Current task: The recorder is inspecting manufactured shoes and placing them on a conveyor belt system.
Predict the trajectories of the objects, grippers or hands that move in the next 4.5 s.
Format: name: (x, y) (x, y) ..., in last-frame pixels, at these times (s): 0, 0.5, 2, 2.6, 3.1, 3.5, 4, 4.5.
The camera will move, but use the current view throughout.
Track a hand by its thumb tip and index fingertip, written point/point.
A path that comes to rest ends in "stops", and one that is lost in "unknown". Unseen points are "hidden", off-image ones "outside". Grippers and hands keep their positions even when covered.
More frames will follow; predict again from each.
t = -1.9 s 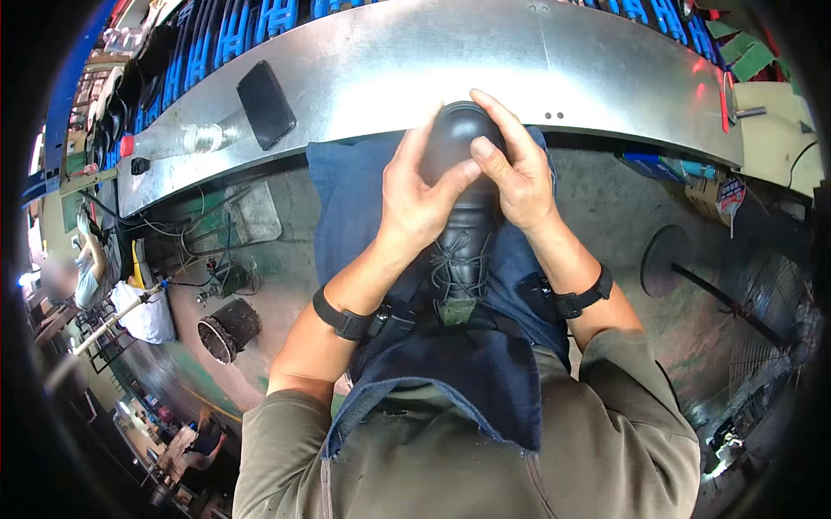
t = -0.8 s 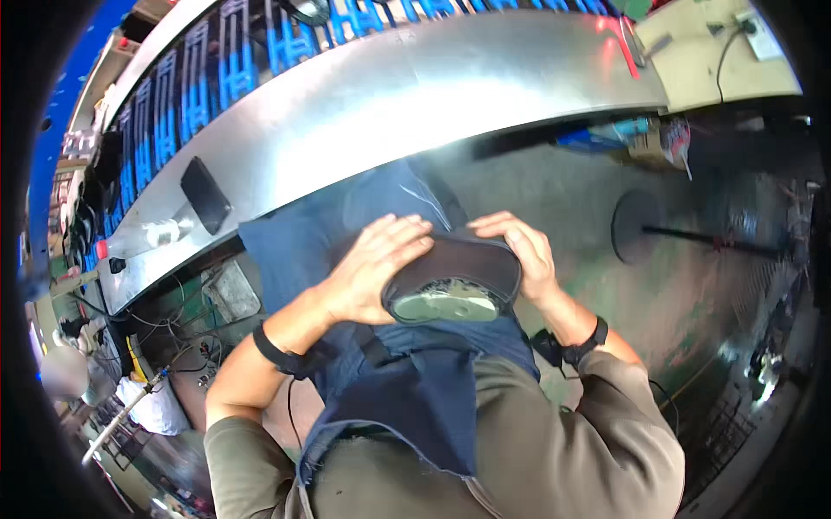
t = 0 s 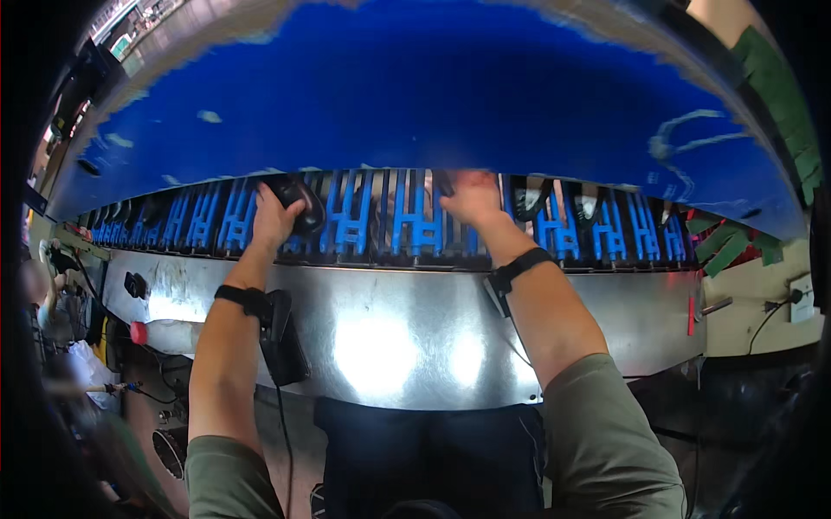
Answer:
black leather shoe with sole: (297, 204) hidden (221, 314) stops
black lace-up shoe upper: (448, 184) (569, 380) outside outside hidden hidden hidden hidden
black rubber sole: hidden hidden (394, 485) outside outside outside outside outside
left hand: (303, 207)/(274, 178) (752, 136)/(761, 80) (349, 426)/(360, 406) (299, 517)/outside outside outside outside outside
right hand: (443, 202)/(462, 166) (552, 385)/(573, 352) (562, 510)/(534, 484) outside outside outside outside outside

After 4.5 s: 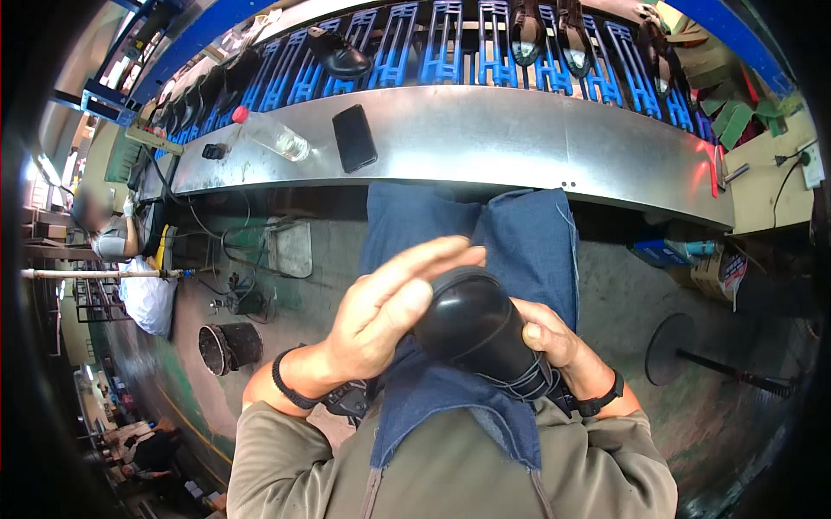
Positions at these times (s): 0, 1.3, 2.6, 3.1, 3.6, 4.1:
black lace-up shoe upper: (484, 333) (538, 286) (442, 275) (468, 288) (497, 275) (467, 289)
black rubber sole: (439, 285) (491, 240) (485, 250) (500, 227) (511, 167) (490, 242)
left hand: (433, 309)/(456, 245) (512, 264)/(510, 189) (399, 221)/(436, 188) (436, 222)/(476, 208) (501, 208)/(482, 142) (415, 218)/(457, 199)
right hand: (524, 326)/(481, 314) (537, 288)/(513, 264) (474, 281)/(495, 259) (477, 249)/(490, 187) (512, 197)/(514, 176) (497, 295)/(499, 229)

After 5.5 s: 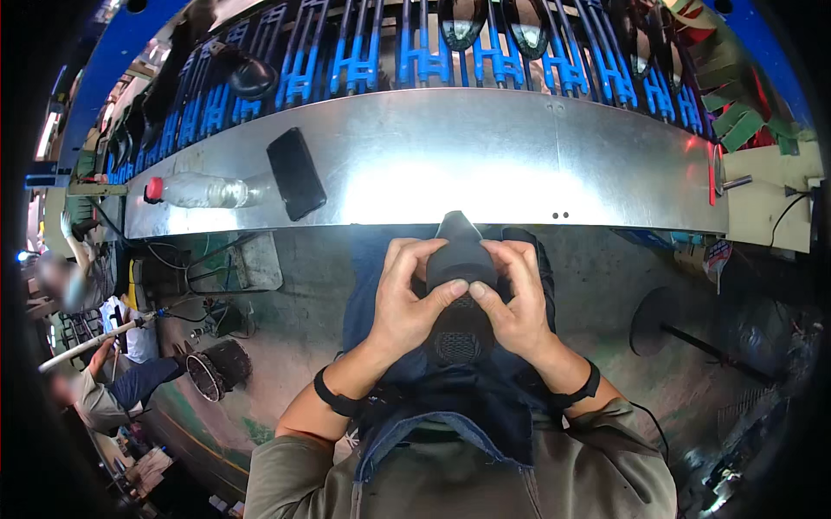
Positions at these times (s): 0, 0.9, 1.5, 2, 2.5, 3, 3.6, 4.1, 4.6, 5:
black lace-up shoe upper: (458, 249) (460, 308) (475, 362) (447, 395) (402, 353) (371, 354) (511, 330) (480, 207) (304, 72) (279, 43)
black rubber sole: (460, 318) (443, 344) (431, 363) (386, 379) (451, 338) (393, 323) (534, 290) (523, 238) hidden hidden
black lace-up shoe upper: (462, 18) (462, 18) (462, 18) (462, 18) (462, 18) (462, 18) (462, 18) (462, 18) (476, 64) (489, 117)
left hand: (462, 283)/(442, 246) (471, 342)/(428, 272) (396, 377)/(358, 253) (439, 398)/(361, 292) (344, 321)/(413, 293) (329, 316)/(383, 320) (479, 359)/(495, 298) (462, 216)/(450, 167) (296, 70)/(278, 54) (415, 110)/(414, 51)
right hand: (475, 286)/(487, 244) (458, 265)/(454, 273) (535, 406)/(481, 325) (496, 444)/(482, 318) (439, 389)/(473, 274) (466, 389)/(461, 327) (580, 273)/(552, 277) (590, 149)/(552, 148) (381, 41)/(395, 12) (545, 165)/(538, 122)

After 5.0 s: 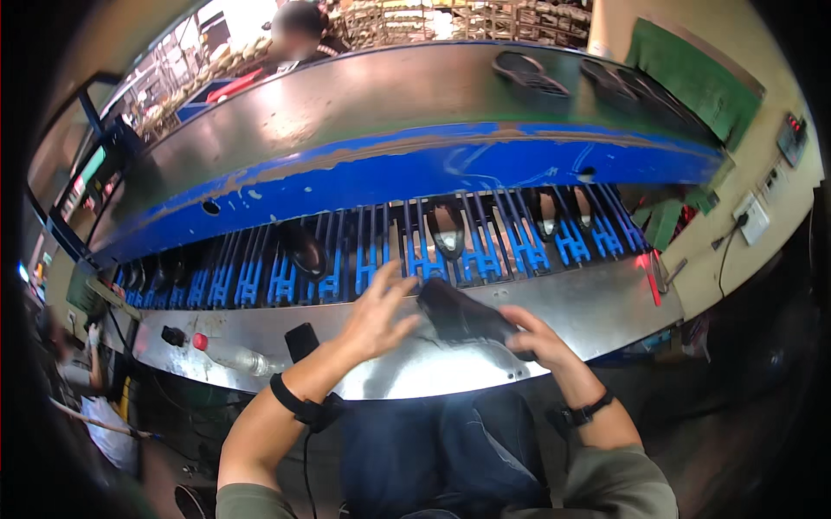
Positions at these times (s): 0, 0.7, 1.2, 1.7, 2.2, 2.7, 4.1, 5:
black lace-up shoe upper: (465, 315) (503, 324) (453, 319) (529, 455) (508, 484) (516, 480) outside outside
black rubber sole: (530, 74) (614, 94) (573, 312) (374, 481) (390, 463) (393, 481) (409, 504) (454, 489)
left hand: (415, 321)/(411, 280) (612, 110)/(604, 86) (574, 467)/(572, 460) (418, 494)/(406, 487) (328, 418)/(336, 411) (312, 453)/(352, 426) outside/(436, 500) outside/(440, 515)
right hand: (508, 342)/(500, 310) (521, 353)/(532, 330) (523, 345)/(535, 324) (557, 390)/(560, 350) (544, 442)/(511, 448) (548, 442)/(509, 460) (484, 517)/(448, 496) (496, 513)/(455, 497)

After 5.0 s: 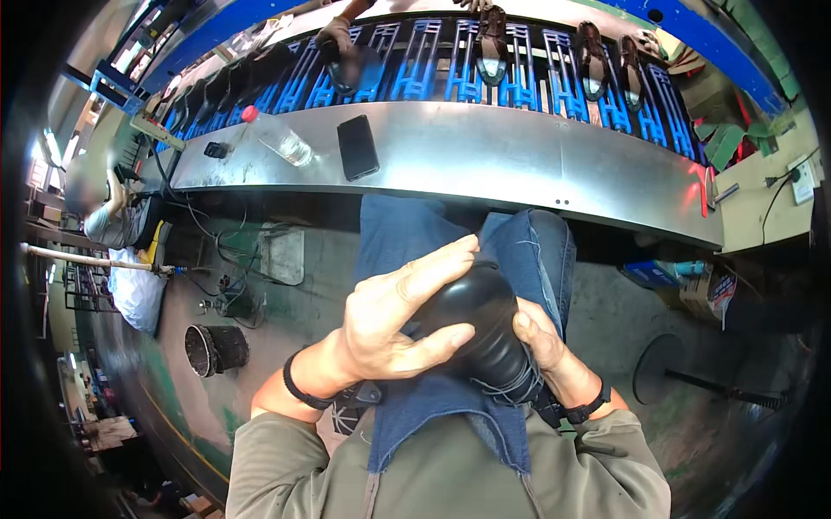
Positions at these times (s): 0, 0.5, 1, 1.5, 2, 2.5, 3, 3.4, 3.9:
black lace-up shoe upper: (483, 335) (527, 304) (509, 301) (418, 283) (424, 291) (438, 284) (474, 204) (499, 209) (503, 193)
black rubber sole: (478, 267) (495, 254) (495, 230) (476, 282) (473, 268) (489, 269) (469, 273) (496, 272) (505, 225)
left hand: (468, 340)/(464, 250) (503, 293)/(486, 209) (496, 293)/(462, 197) (385, 225)/(435, 218) (383, 220)/(438, 230) (412, 202)/(457, 215) (428, 280)/(435, 226) (504, 272)/(491, 227) (502, 226)/(488, 190)
right hand: (517, 316)/(471, 297) (539, 276)/(492, 282) (531, 257)/(491, 253) (451, 262)/(458, 215) (454, 301)/(472, 253) (487, 324)/(496, 282) (459, 243)/(482, 151) (524, 220)/(528, 192) (511, 227)/(523, 197)

